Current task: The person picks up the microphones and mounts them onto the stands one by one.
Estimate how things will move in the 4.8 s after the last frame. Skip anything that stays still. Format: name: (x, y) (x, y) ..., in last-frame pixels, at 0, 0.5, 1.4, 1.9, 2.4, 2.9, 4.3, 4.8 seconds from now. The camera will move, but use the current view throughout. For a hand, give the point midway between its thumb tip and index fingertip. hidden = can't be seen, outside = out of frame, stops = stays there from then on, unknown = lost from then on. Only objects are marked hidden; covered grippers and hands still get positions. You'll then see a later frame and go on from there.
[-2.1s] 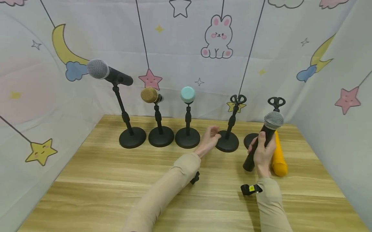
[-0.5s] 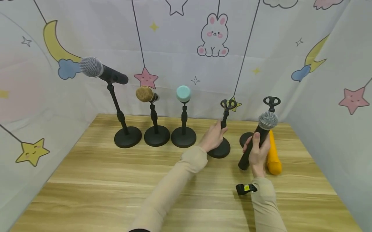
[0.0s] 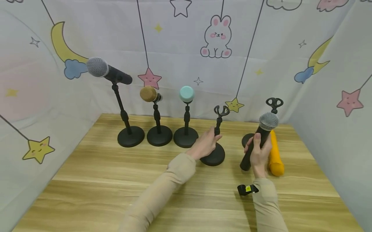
black microphone with silver mesh head: (261, 137) (260, 137) (258, 136) (251, 129) (242, 121) (235, 119) (211, 116) (203, 116)
black microphone stand with round base: (217, 131) (207, 138) (196, 144) stops
left hand: (214, 133) (207, 142) (195, 147) stops
right hand: (252, 133) (251, 133) (247, 133) (238, 126) (231, 119) (223, 116) (199, 112) (191, 111)

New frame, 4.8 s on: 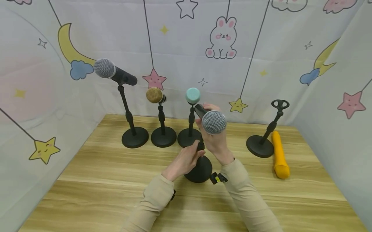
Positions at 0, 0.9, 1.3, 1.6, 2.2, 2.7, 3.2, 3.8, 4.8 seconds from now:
black microphone with silver mesh head: (209, 118) (211, 119) (212, 120) (212, 119) (211, 121) (210, 123) (207, 130) stops
left hand: (200, 150) (201, 152) (201, 152) (201, 152) (201, 152) (201, 152) (203, 147) (202, 149) (200, 162)
right hand: (197, 113) (196, 114) (196, 113) (196, 113) (195, 114) (195, 115) (194, 120) (191, 123) (203, 138)

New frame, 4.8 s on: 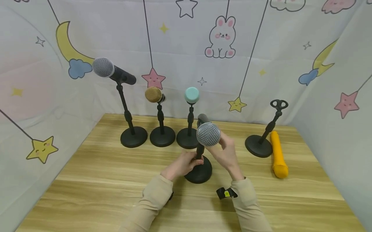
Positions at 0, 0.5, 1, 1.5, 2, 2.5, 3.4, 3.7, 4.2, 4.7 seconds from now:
right hand: (202, 137) (195, 146) (198, 137) (197, 138) (197, 137) (197, 141) (196, 147) stops

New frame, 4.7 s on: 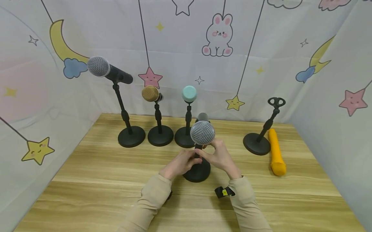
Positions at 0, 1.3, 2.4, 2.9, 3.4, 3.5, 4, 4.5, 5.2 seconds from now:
black microphone with silver mesh head: (203, 129) (202, 129) (210, 107) stops
left hand: (198, 159) (198, 161) (198, 160) (200, 147) (199, 147) (199, 146) (195, 147) (196, 158) (196, 160)
right hand: (193, 146) (196, 138) (197, 123) (197, 123) (196, 123) (196, 123) (195, 125) (191, 145) (192, 147)

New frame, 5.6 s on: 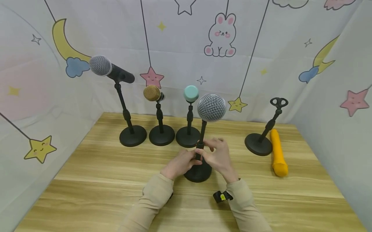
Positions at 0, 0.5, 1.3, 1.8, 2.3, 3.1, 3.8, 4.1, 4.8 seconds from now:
black microphone with silver mesh head: (211, 107) (211, 107) (211, 107) (211, 107) (209, 109) (220, 108) (223, 107) (223, 107) (228, 105)
black microphone stand with round base: (200, 146) (200, 146) (200, 145) (200, 146) (202, 148) (207, 148) (208, 147) (208, 146) (211, 144)
left hand: (198, 161) (198, 161) (198, 161) (202, 140) (204, 140) (210, 139) (195, 164) (192, 165) (192, 163)
right hand: (193, 146) (194, 146) (195, 146) (204, 124) (200, 122) (208, 118) (198, 147) (199, 148) (203, 146)

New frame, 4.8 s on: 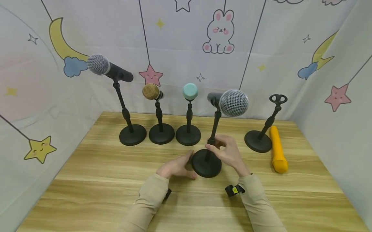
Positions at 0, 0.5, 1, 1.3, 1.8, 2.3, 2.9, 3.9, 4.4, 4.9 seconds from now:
black microphone with silver mesh head: (228, 102) (231, 95) (232, 88) (233, 84) (233, 80) (233, 76) (232, 73) stops
black microphone stand with round base: (211, 142) (214, 136) (216, 129) (217, 126) (218, 122) (219, 119) (219, 116) stops
right hand: (203, 144) (206, 137) (210, 130) (212, 125) (212, 122) (212, 122) (215, 115) stops

